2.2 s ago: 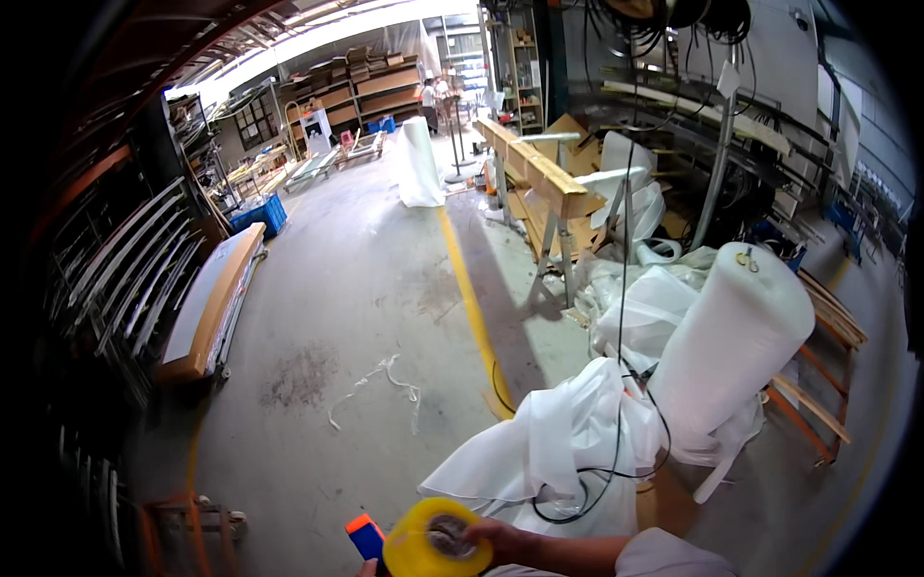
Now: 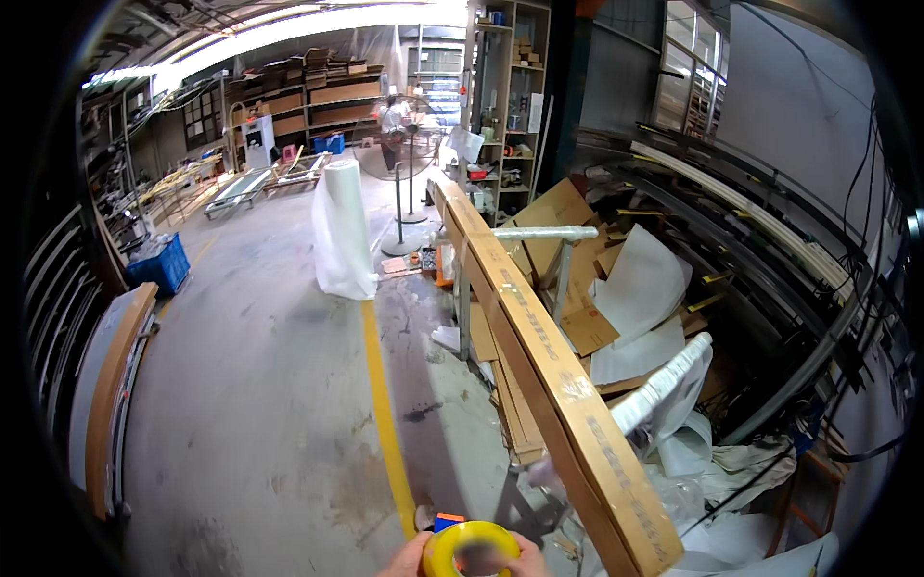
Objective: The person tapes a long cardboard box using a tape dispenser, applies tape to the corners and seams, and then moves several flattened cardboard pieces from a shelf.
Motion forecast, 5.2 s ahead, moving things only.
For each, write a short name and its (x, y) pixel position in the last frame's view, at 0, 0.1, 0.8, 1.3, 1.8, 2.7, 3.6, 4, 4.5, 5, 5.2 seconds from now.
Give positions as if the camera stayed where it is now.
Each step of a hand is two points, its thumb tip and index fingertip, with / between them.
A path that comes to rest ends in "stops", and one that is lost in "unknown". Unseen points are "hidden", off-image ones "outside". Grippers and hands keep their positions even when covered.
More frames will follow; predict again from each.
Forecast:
yellow packing tape roll: (472, 554) (458, 526) (371, 336) (369, 238) (426, 162) (482, 133) stops
yellow packing tape roll: hidden hidden (343, 315) (339, 252) (369, 206) hidden hidden (406, 166) (417, 198) (461, 220) (459, 206)
blue and orange tape dispenser: (448, 524) (438, 496) (342, 290) (331, 234) (363, 191) hidden hidden (414, 153) (435, 170) (447, 183) (448, 185)
left hand: (435, 533)/(453, 538) (424, 507)/(442, 511) (349, 307)/(355, 309) (336, 247)/(342, 247) (366, 204)/(367, 201) (396, 174)/(395, 177) (394, 167)/(395, 172) (405, 157)/(409, 163) (426, 177)/(425, 179) (434, 190)/(431, 191) (433, 193)/(433, 191)
right hand: (483, 557)/(480, 540) (471, 529)/(467, 514) (378, 340)/(380, 338) (377, 237)/(377, 240) (437, 168)/(440, 171) (490, 137)/(494, 141) (494, 134)/(497, 139) (413, 169)/(422, 173) (418, 193)/(423, 198) (464, 215)/(471, 221) (453, 201)/(467, 205)

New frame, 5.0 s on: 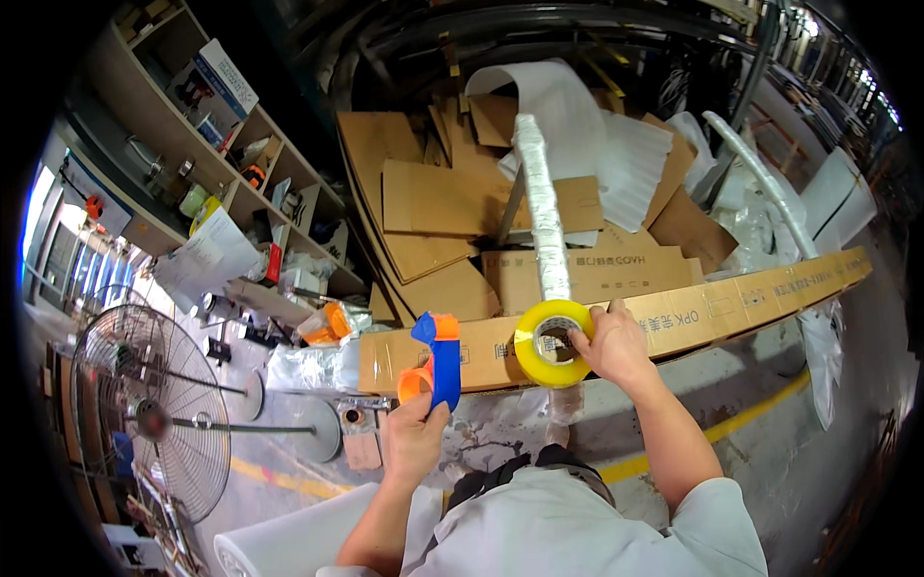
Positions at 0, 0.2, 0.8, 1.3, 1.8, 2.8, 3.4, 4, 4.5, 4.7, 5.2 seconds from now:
yellow packing tape roll: (556, 343) (555, 343) (562, 339) (554, 339) (539, 356) (495, 370) (485, 376) (493, 367) stops
blue and orange tape dispenser: (436, 362) (464, 362) (653, 322) (646, 319) stops
left hand: (445, 406)/(439, 414) (478, 413)/(468, 413) (525, 399)/(526, 378) (538, 389)/(552, 356) (524, 357)/(538, 350) (498, 390)/(502, 363) (470, 373)/(486, 359) (501, 405)/(502, 370) (458, 345)/(478, 340) (481, 359)/(493, 353) (469, 343)/(486, 339)
right hand: (574, 335)/(594, 320) (557, 356)/(578, 319) (654, 324)/(654, 327) (667, 342)/(685, 323) (531, 404)/(577, 311) (515, 395)/(511, 368) (511, 401)/(498, 383) (516, 370)/(502, 367) (513, 402)/(502, 377) (511, 391)/(498, 367) (513, 394)/(498, 365)

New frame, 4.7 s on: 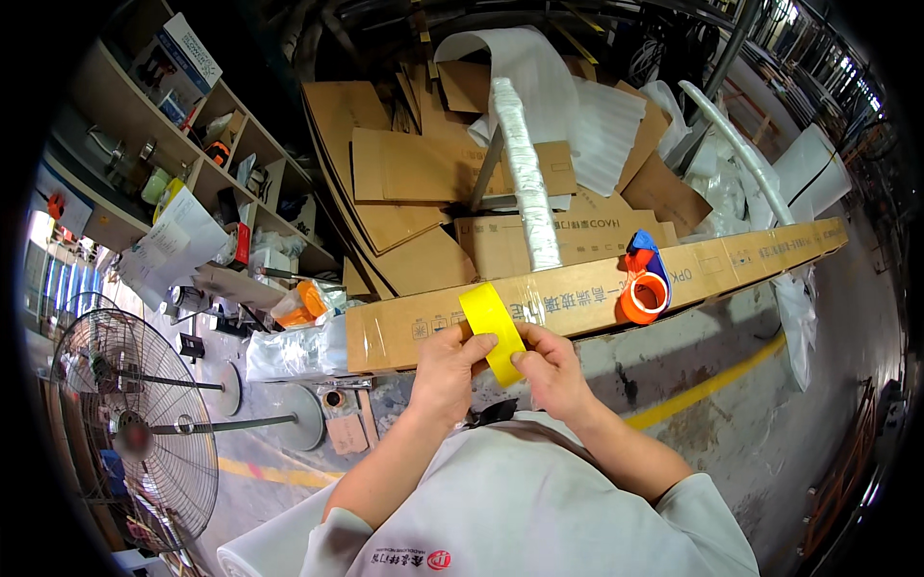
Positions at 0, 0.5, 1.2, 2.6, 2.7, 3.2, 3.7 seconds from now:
yellow packing tape roll: (494, 333) (490, 333) (490, 327) (477, 336) stops
left hand: (481, 329)/(491, 322) (465, 313)/(482, 307) (445, 309)/(467, 304) (500, 372)/(491, 353) (502, 372)/(493, 357) stops
right hand: (515, 361)/(498, 337) (517, 364)/(498, 334) (511, 355)/(518, 310) (507, 352)/(510, 341) (509, 354)/(512, 344) (509, 364)/(513, 350) (515, 364)/(519, 352)

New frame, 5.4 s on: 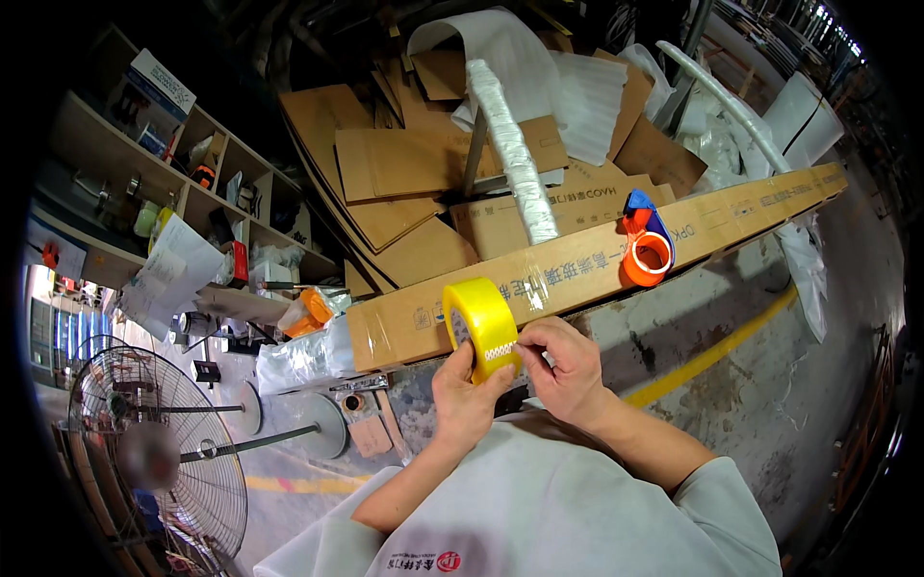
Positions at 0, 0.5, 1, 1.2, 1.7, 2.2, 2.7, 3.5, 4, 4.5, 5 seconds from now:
yellow packing tape roll: (481, 329) (480, 330) (484, 332) (484, 332) (479, 330) (484, 330) (483, 332) (484, 331) (490, 334) (476, 338) (485, 353)
left hand: (509, 365)/(499, 344) (511, 367)/(502, 348) (514, 369)/(502, 349) (513, 369)/(501, 351) (513, 368)/(501, 350) (513, 368)/(504, 347) (514, 369)/(503, 350) (515, 368)/(503, 348) (518, 370)/(508, 350) (507, 373)/(490, 327) (499, 375)/(488, 318)
right hand: (522, 349)/(524, 337) (524, 349)/(526, 341) (528, 345)/(528, 337) (530, 341)/(529, 337) (523, 351)/(521, 341) (529, 350)/(531, 342) (527, 351)/(535, 343) (539, 348)/(545, 342) (533, 363)/(535, 355) (525, 352)/(518, 351) (509, 356)/(500, 338)

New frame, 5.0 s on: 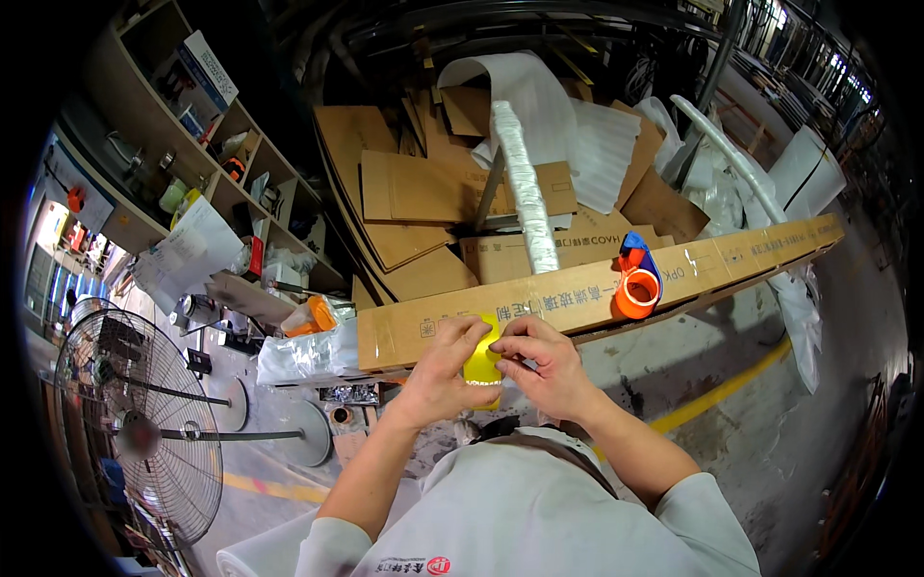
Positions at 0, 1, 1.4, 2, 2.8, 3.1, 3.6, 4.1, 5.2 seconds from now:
yellow packing tape roll: (482, 361) (473, 346) (470, 339) (466, 321) (462, 320) (451, 324) (442, 324) (444, 330) (516, 359)
blue and orange tape dispenser: (635, 277) (635, 277) (635, 277) (635, 277) (556, 294) (497, 301) (486, 320) (480, 328) (531, 383)
left hand: (493, 384)/(489, 329) (469, 340)/(462, 319) (458, 337)/(453, 321) (452, 321)/(447, 293) (434, 290)/(431, 292) (413, 301)/(412, 301) (408, 303)/(408, 304) (412, 311)/(412, 312) (482, 338)/(482, 336)
right hand: (504, 366)/(497, 348) (473, 334)/(477, 329) (465, 336)/(467, 319) (461, 350)/(483, 309) (563, 299)/(580, 271) (508, 310)/(528, 290) (502, 351)/(514, 313) (500, 364)/(500, 325) (524, 406)/(554, 351)

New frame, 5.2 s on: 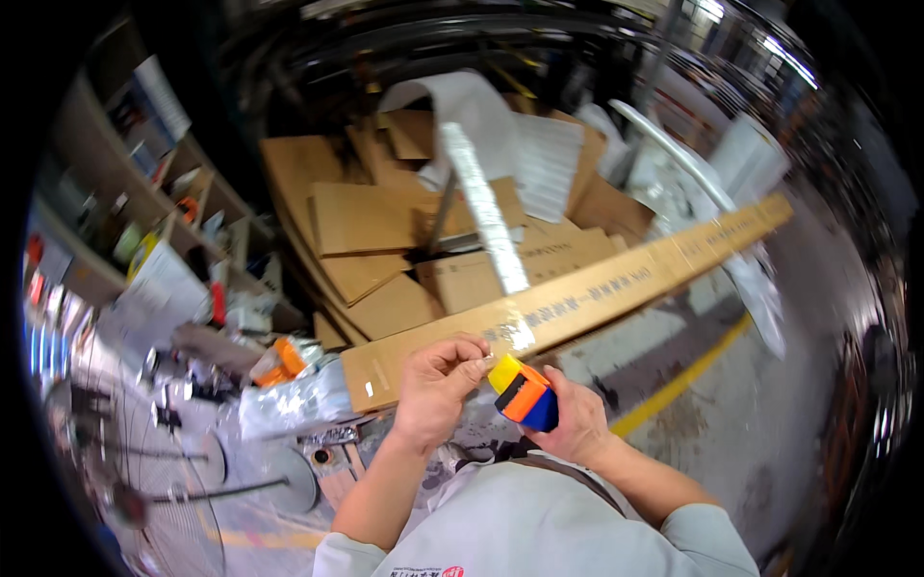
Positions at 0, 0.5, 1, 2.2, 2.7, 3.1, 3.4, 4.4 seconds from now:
yellow packing tape roll: (511, 379) (625, 403) (724, 400) (807, 294) (801, 246) (794, 214) (778, 206) (771, 213)
blue and orange tape dispenser: (528, 400) (642, 424) (734, 420) (813, 303) (809, 246) (799, 218) (785, 208) (777, 217)
left hand: (482, 367)/(481, 365) (613, 367)/(612, 364) (691, 363)/(683, 389) (817, 262)/(810, 258) (803, 202)/(798, 203) (782, 199)/(783, 205) (777, 206)/(781, 214) (765, 208)/(761, 199)
right hand: (525, 422)/(548, 367) (614, 448)/(663, 403) (711, 437)/(751, 407) (806, 315)/(816, 295) (811, 261)/(809, 243) (803, 231)/(798, 216) (788, 218)/(785, 209) (783, 227)/(778, 216)

